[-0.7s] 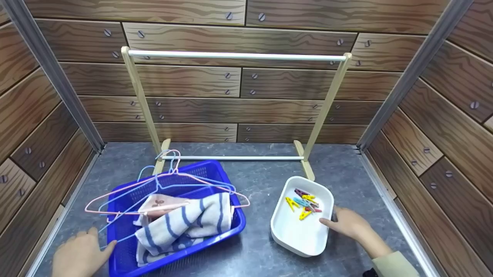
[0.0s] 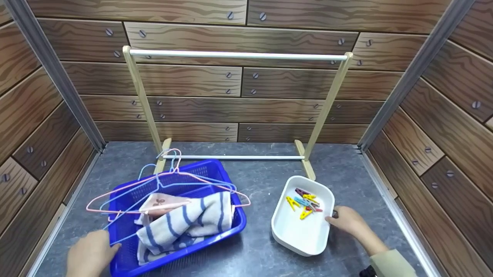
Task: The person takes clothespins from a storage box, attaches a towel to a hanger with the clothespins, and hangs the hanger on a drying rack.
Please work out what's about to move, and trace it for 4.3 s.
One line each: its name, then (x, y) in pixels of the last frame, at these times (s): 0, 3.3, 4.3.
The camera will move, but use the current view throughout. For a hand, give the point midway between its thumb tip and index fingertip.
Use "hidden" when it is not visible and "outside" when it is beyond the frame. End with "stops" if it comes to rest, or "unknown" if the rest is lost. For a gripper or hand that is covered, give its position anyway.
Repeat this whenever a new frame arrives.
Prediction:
blue plastic basket: (176, 217) (173, 208) (173, 208)
left hand: (127, 247) (122, 222) (123, 223)
right hand: (332, 218) (335, 203) (321, 186)

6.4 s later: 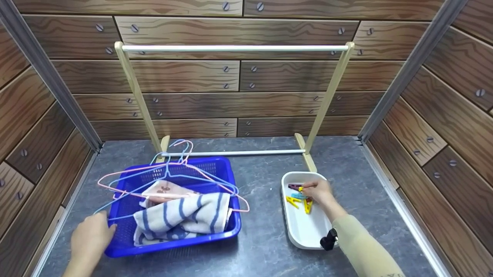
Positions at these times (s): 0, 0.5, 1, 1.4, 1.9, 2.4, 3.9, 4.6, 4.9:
light blue clothespin: (298, 196) (298, 196) (297, 195) (296, 195) (292, 197) (292, 199) (292, 181) stops
left hand: (123, 224) (124, 223) (124, 223) (123, 223) (123, 224) (123, 225) (124, 225) (116, 214) (115, 208)
right hand: (308, 193) (309, 197) (308, 196) (306, 195) (302, 201) (301, 206) (300, 184) stops

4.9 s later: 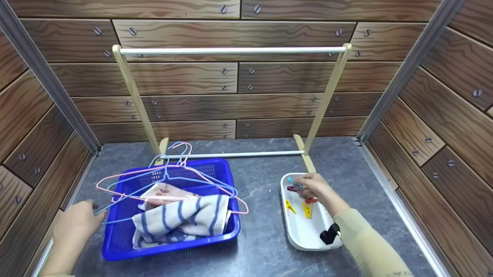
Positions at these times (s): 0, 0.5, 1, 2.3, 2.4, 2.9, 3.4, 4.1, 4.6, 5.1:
light blue clothespin: (291, 180) (292, 179) (292, 179) (286, 176) (284, 176) (279, 177) (272, 179) stops
left hand: (114, 211) (119, 209) (120, 209) (123, 225) (123, 224) (128, 225) (129, 221) (128, 227) (128, 233) (134, 235)
right hand: (300, 184) (299, 182) (299, 181) (292, 178) (291, 178) (285, 178) (278, 180) stops

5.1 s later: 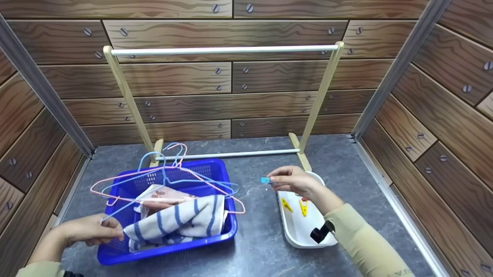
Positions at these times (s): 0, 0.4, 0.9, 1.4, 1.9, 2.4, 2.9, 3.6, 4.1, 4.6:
light blue clothespin: (266, 180) (267, 180) (270, 178) (273, 175) (273, 173) (273, 171) (274, 169) (275, 168) (275, 166) (278, 164)
blue wire hanger: (166, 182) (167, 177) (167, 168) (165, 157) (168, 147) (165, 129) (168, 101) (186, 78) (211, 77) (231, 81)
white towel with blue stripes: (177, 219) (177, 217) (175, 214) (173, 210) (173, 205) (177, 192) (182, 171) (195, 151) (214, 150) (228, 152)
left hand: (130, 237) (127, 229) (122, 220) (116, 208) (114, 197) (113, 183) (117, 161) (131, 139) (154, 136) (172, 135)
right hand: (274, 181) (276, 180) (278, 179) (280, 177) (280, 176) (280, 172) (283, 171) (284, 169) stops

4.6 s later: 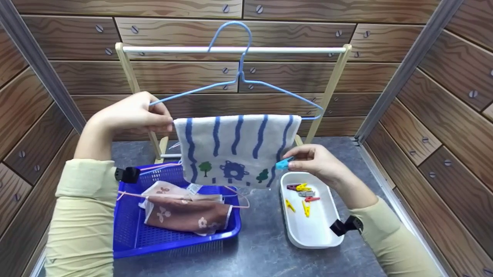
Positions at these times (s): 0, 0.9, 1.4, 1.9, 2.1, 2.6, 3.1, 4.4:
light blue clothespin: (283, 164) (281, 160) (271, 149) (251, 139) (242, 135) (222, 126) (212, 121) (204, 126)
blue wire hanger: (240, 80) (259, 89) (262, 91) (264, 88) (266, 91) stops
white towel with blue stripes: (235, 151) (248, 157) (248, 157) (250, 156) (250, 157) (251, 158) (249, 159) (247, 162)
left hand: (181, 132) (195, 134) (197, 135) (200, 133) stops
right hand: (291, 166) (289, 163) (279, 151) (260, 139) (251, 134) (234, 128) (224, 123) (212, 126)

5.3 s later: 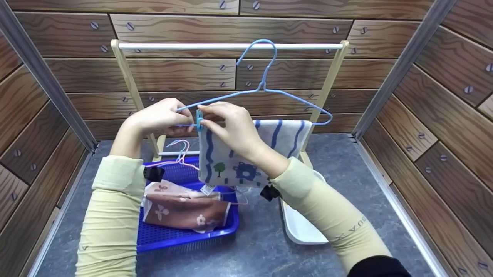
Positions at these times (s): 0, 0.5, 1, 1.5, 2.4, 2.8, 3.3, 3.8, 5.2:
light blue clothespin: (199, 121) (198, 121) (197, 121) (194, 121) (190, 120) (189, 121) (187, 121) stops
blue wire hanger: (262, 88) (261, 89) (257, 89) (255, 89) (249, 87) (248, 88) (246, 88) stops
left hand: (199, 132) (198, 133) (196, 133) (195, 133) (191, 133) (189, 134) stops
right hand: (208, 119) (208, 119) (213, 123) (223, 123) (258, 119) (275, 116) (299, 118) (312, 122) (318, 149)

